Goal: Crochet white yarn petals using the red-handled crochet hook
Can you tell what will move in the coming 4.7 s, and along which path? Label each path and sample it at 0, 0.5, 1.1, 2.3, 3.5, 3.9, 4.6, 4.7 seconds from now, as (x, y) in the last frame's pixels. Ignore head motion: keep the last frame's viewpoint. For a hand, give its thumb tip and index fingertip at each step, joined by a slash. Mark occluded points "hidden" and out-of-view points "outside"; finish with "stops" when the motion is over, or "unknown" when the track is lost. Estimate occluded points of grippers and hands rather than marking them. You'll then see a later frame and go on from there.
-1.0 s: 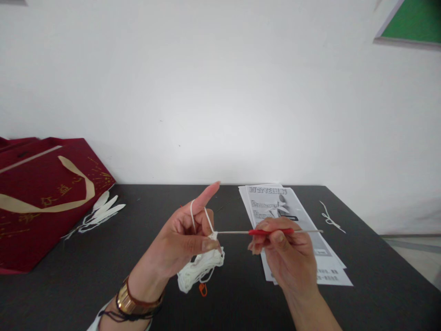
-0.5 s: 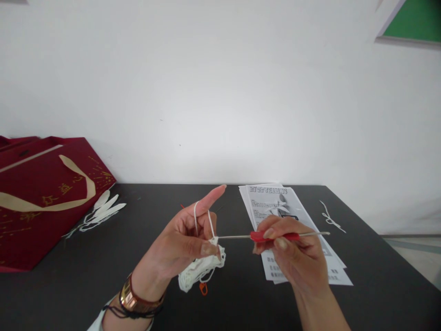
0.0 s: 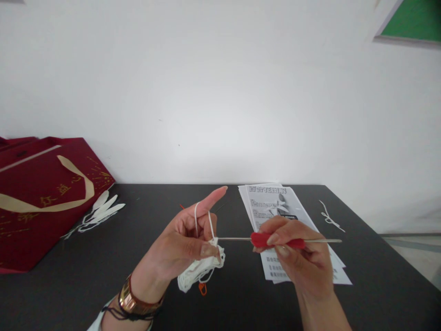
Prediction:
red-handled crochet hook: (276, 241) (273, 237) (272, 236) (255, 219) (246, 218) stops
white crocheted yarn strip: (215, 245) (217, 249) (217, 250) (224, 238) (224, 232) (228, 235) stops
left hand: (215, 250)/(221, 192) (217, 256)/(222, 196) (216, 256)/(224, 198) (229, 240)/(233, 203) (232, 224)/(233, 199) (235, 226)/(234, 203) (234, 224)/(226, 188) (235, 225)/(229, 192)
right hand: (277, 244)/(273, 242) (278, 237)/(275, 234) (277, 234)/(276, 232) (261, 210)/(257, 216) (251, 209)/(246, 216) (256, 211)/(250, 215) (250, 213)/(250, 215) (251, 212)/(251, 214)

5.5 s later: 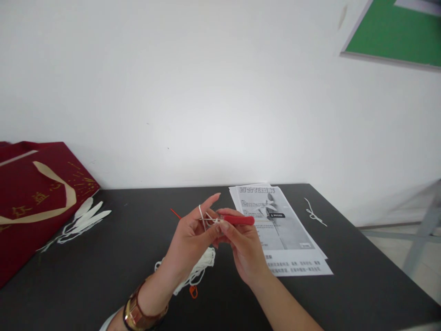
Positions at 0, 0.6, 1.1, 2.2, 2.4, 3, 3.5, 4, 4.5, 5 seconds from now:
red-handled crochet hook: (234, 220) (236, 222) (247, 220) (245, 223) (243, 224) (242, 224) (244, 226) (241, 226) (240, 224) (235, 233)
white crocheted yarn strip: (218, 225) (223, 237) (234, 231) (232, 236) (230, 237) (229, 238) (226, 238) (220, 241) (215, 248) (220, 244)
left hand: (226, 220)/(220, 195) (227, 221)/(223, 201) (202, 206)/(213, 221) (220, 231)/(220, 193) (222, 226)/(222, 194) (219, 230)/(219, 195) (218, 234)/(217, 194) (215, 226)/(213, 191) (219, 235)/(217, 192) (218, 233)/(214, 189)
right hand: (221, 222)/(219, 213) (220, 225)/(219, 220) (236, 219)/(232, 221) (228, 223)/(224, 225) (226, 222)/(222, 224) (227, 224)/(224, 226) (238, 214)/(224, 222) (230, 221)/(232, 225) (231, 219)/(235, 225) (218, 234)/(216, 228)

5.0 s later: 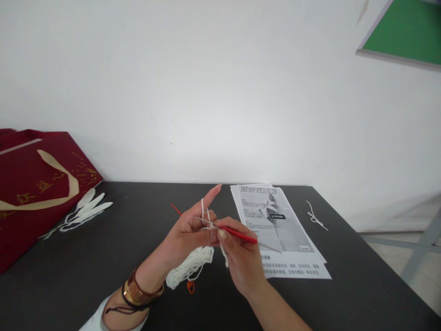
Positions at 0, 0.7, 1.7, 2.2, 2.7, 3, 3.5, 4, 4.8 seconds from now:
red-handled crochet hook: (236, 233) (234, 231) (241, 227) (235, 223) (233, 221) (234, 220) (239, 220) (247, 221) (263, 237)
white crocheted yarn strip: (220, 243) (216, 243) (220, 246) (209, 237) (209, 234) (208, 232) (212, 233) stops
left hand: (219, 231)/(217, 187) (219, 227)/(215, 186) (221, 229)/(215, 184) (218, 234)/(211, 183) (215, 232)/(210, 181) (217, 231)/(209, 181) (218, 232)/(212, 184) (217, 234)/(209, 186) (214, 231)/(206, 184)
right hand: (219, 232)/(217, 226) (223, 228)/(217, 224) (229, 224)/(225, 215) (233, 219)/(231, 217) (235, 217)/(231, 217) (238, 215)/(231, 215) (243, 213)/(236, 216) (252, 211)/(244, 219) (264, 238)/(254, 236)

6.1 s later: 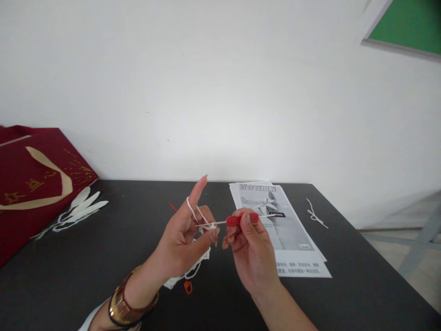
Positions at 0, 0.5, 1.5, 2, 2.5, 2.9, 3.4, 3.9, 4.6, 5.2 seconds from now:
red-handled crochet hook: (238, 220) (234, 224) (237, 226) (237, 230) (228, 226) (231, 225) (243, 230) (256, 235) (263, 240) (268, 256)
white crocheted yarn strip: (212, 230) (218, 237) (227, 240) (225, 238) (208, 233) (205, 236) (206, 250) (202, 252) (202, 251) (205, 246)
left hand: (218, 230)/(204, 178) (219, 231)/(211, 182) (215, 228)/(219, 190) (215, 226)/(212, 184) (211, 228)/(208, 181) (201, 234)/(207, 181) (195, 246)/(213, 188) (192, 245)/(212, 187) (192, 244)/(211, 187) (199, 239)/(210, 186)
right hand: (243, 211)/(237, 215) (232, 220)/(229, 218) (223, 230)/(223, 225) (221, 231)/(221, 226) (223, 228)/(226, 224) (235, 222)/(233, 219) (248, 222)/(247, 226) (261, 230)/(261, 234) (270, 237)/(267, 239) (267, 257)/(264, 252)

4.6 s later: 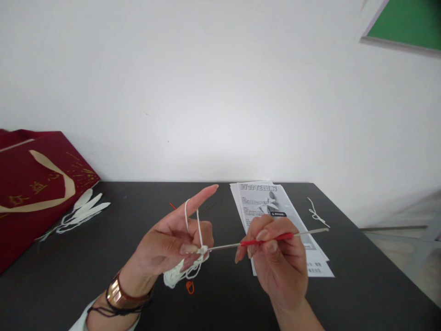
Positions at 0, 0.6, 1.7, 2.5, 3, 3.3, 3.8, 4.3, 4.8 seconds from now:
red-handled crochet hook: (263, 241) (269, 257) (245, 270) (228, 261) (240, 266) (266, 244) (264, 226) (239, 218) (240, 217)
white crocheted yarn strip: (203, 252) (206, 246) (207, 242) (210, 230) (206, 227) (207, 234) (205, 237) (210, 227) (213, 221)
left hand: (193, 245)/(211, 188) (200, 240)/(211, 187) (201, 239)/(211, 186) (204, 229)/(192, 173) (202, 225)/(197, 174) (202, 229)/(204, 178) (202, 231)/(209, 181) (211, 226)/(206, 180) (214, 223)/(223, 197)
right hand: (270, 238)/(267, 240) (267, 257)/(264, 253) (236, 269)/(239, 262) (224, 272)/(213, 269) (240, 280)/(232, 266) (268, 245)/(258, 242) (270, 218)/(264, 224) (244, 212)/(238, 214) (242, 210)/(237, 214)

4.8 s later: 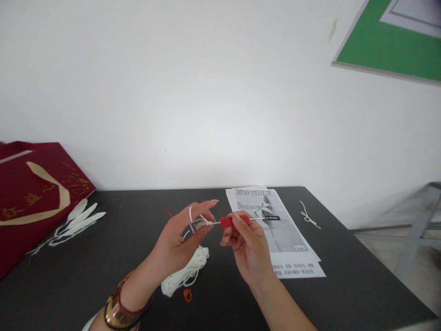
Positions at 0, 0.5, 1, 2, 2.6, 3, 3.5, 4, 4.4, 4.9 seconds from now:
red-handled crochet hook: (232, 221) (234, 220) (221, 241) (245, 224) (245, 221) (232, 218) (231, 218) (232, 217) (243, 220) (249, 223)
white crocheted yarn strip: (207, 225) (210, 227) (207, 229) (197, 228) (198, 232) (206, 225) stops
left hand: (209, 227)/(217, 202) (213, 220)/(195, 189) (209, 222)/(197, 188) (200, 226)/(195, 182) (201, 230)/(199, 186) (212, 225)/(203, 186) (213, 225)/(210, 194) (211, 221)/(203, 187) (209, 225)/(204, 191) (206, 225)/(202, 192)
right hand: (234, 214)/(230, 218) (235, 215)/(231, 217) (223, 248)/(211, 237) (246, 224)/(242, 223) (249, 216)/(245, 218) (237, 212)/(231, 213) (236, 212)/(230, 213) (237, 212)/(231, 213) (246, 213)/(242, 217) (253, 218)/(247, 220)

